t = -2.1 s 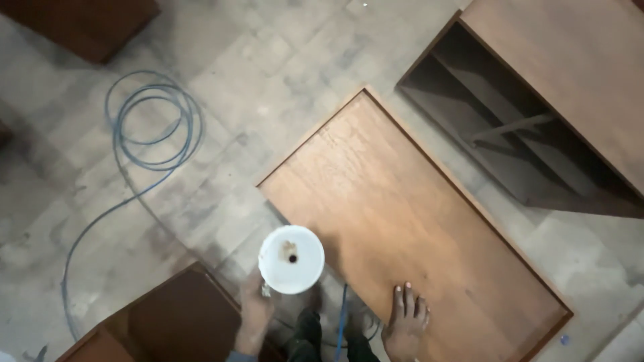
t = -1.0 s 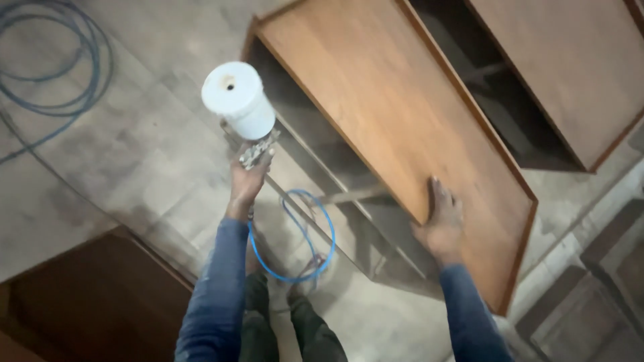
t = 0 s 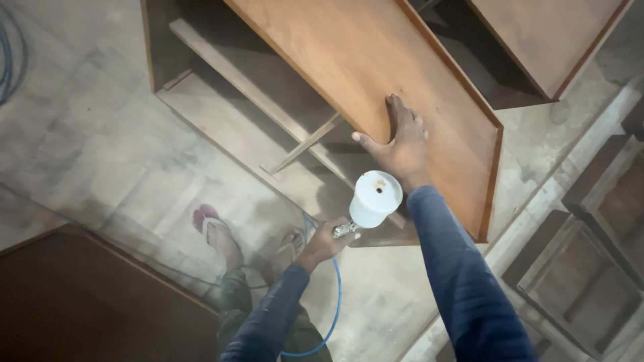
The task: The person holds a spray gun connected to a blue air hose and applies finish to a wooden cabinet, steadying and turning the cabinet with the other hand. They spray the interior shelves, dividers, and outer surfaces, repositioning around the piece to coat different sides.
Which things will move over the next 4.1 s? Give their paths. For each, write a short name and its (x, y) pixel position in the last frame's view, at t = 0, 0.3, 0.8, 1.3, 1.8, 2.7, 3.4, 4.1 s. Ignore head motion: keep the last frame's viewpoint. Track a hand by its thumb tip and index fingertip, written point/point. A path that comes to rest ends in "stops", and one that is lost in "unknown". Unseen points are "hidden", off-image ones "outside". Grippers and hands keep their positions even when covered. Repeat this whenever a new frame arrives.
spray gun with white cup: (370, 206) (365, 191) (282, 159) (172, 40) (224, 104) (290, 166) (363, 229) (183, 102)
wooden cabinet with shelves: (337, 111) (336, 110) (335, 108) (341, 111) (339, 105) (338, 106) (338, 106) (354, 104)
blue air hose: (337, 307) (348, 311) (350, 298) (280, 261) (279, 270) (281, 285) (215, 293) (260, 261)
left hand: (357, 235)/(354, 230) (350, 216)/(347, 208) (298, 178)/(292, 171) (192, 88)/(176, 75) (231, 141)/(219, 131) (275, 198)/(271, 187) (335, 247)/(338, 236) (189, 146)/(177, 128)
right hand: (356, 139)/(396, 97) (354, 140)/(394, 98) (358, 141)/(395, 102) (359, 143)/(398, 103) (359, 138)/(399, 98) (359, 133)/(399, 93) (365, 131)/(403, 91) (373, 134)/(412, 95)

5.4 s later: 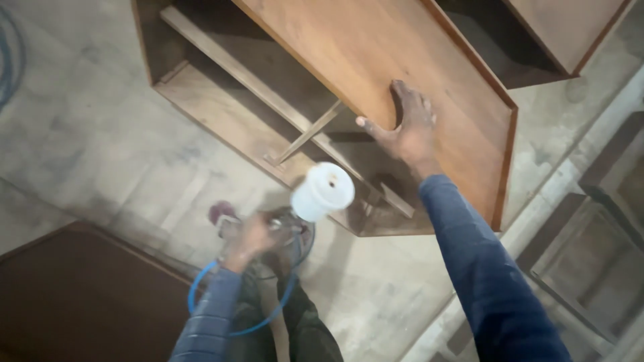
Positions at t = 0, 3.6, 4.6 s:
spray gun with white cup: (317, 199) (140, 183) (157, 204)
wooden cabinet with shelves: (337, 101) (296, 62) (310, 109)
blue air hose: (267, 321) (194, 302) (212, 305)
left hand: (291, 228)/(291, 215) (191, 229)/(180, 207) (205, 236)/(195, 215)
right hand: (361, 123)/(397, 83) (376, 35)/(391, 16) (390, 104)/(404, 89)

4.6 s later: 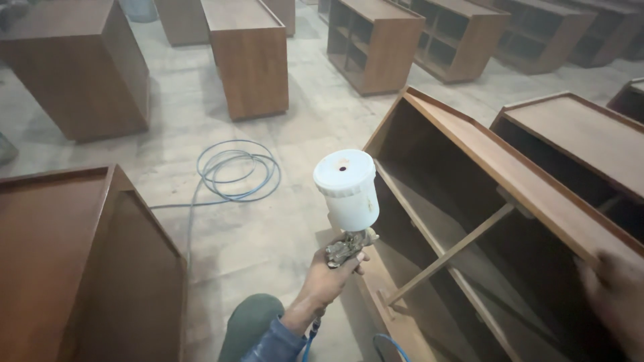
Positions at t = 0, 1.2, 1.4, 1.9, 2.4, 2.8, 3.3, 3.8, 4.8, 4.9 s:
spray gun with white cup: (350, 206) (352, 238) (361, 242) (372, 205) (326, 135) (374, 169) (343, 139) (385, 160) (373, 149) (383, 151)
wooden cabinet with shelves: (478, 246) (496, 269) (499, 274) (469, 265) (477, 252) (474, 251) (475, 251) (468, 242) stops
blue air hose: (308, 347) outside outside (336, 333) (332, 245) (343, 260) (342, 235) (362, 252) (359, 239) (363, 238)
left hand: (360, 257)/(360, 239) (378, 285)/(381, 277) (383, 287)/(387, 280) (389, 240)/(395, 239) (355, 159)/(358, 164) (384, 192)/(385, 189) (368, 161)/(366, 164) (401, 195)/(402, 192) (392, 174)/(390, 170) (396, 177)/(394, 173)

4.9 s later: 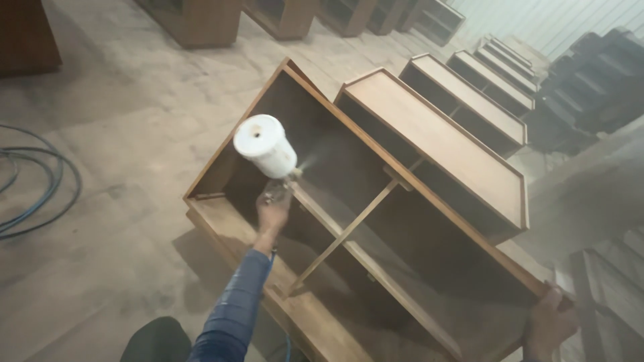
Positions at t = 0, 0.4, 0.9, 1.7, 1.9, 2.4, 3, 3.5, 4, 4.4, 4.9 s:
spray gun with white cup: (272, 159) (298, 162) (326, 172) (335, 175) (307, 149) (338, 176) (342, 182) (329, 149) (311, 132) (340, 161) (325, 148)
wooden cabinet with shelves: (354, 229) (353, 228) (355, 229) (357, 234) (355, 233) (358, 235) (361, 247) (364, 250) (363, 251) (365, 253) (367, 257)
blue air hose: (272, 263) (287, 346) (290, 347) (294, 348) (300, 346) (295, 357) outside outside outside outside outside
left hand: (292, 187)/(287, 182) (317, 198)/(314, 190) (328, 203)/(321, 194) (329, 214)/(324, 203) (310, 194)/(303, 179) (322, 209)/(320, 202) (322, 214)/(324, 202) (308, 182)/(303, 166) (302, 175)/(293, 165) (322, 199)/(316, 188) (301, 188)/(297, 173)
right hand: (554, 293)/(548, 288) (557, 295)/(554, 293) (557, 292)/(559, 295) (556, 296)/(556, 294) (555, 296)/(555, 293) (556, 300)/(558, 298) (552, 304)/(552, 298) (555, 312)/(557, 309) (550, 314)/(550, 310) (550, 315)/(551, 312) (543, 318)/(543, 315)

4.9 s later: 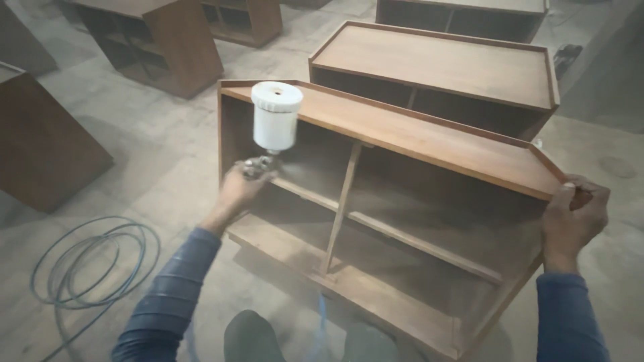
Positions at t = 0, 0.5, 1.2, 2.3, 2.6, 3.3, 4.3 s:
spray gun with white cup: (274, 128) (241, 117) (212, 104) (232, 201) (238, 214) (281, 166) (270, 159)
wooden cabinet with shelves: (367, 206) (372, 209) (379, 210) (378, 205) (383, 201) (374, 192) (370, 196)
blue air hose: (323, 322) (301, 329) (298, 327) (203, 357) (310, 326) (339, 246) (348, 250)
left hand: (267, 172)/(262, 160) (237, 162)/(229, 152) (216, 158)/(206, 158) (245, 243)/(241, 240) (263, 243)/(252, 233) (281, 190)/(269, 180) (285, 183)/(270, 175)

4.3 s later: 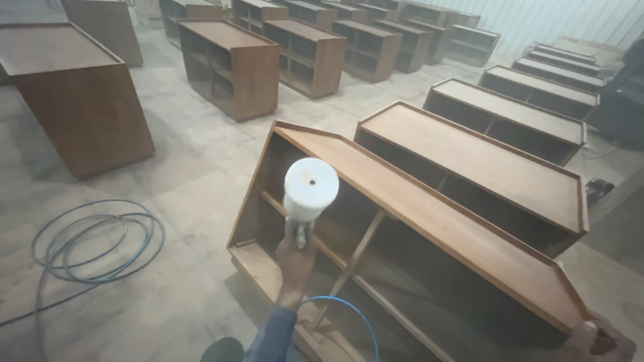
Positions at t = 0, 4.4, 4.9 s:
spray gun with white cup: (308, 198) (236, 252) (233, 240)
blue air hose: (352, 308) (290, 355) (291, 353)
left hand: (314, 223)/(303, 212) (256, 279)/(255, 275) (265, 267)/(259, 261)

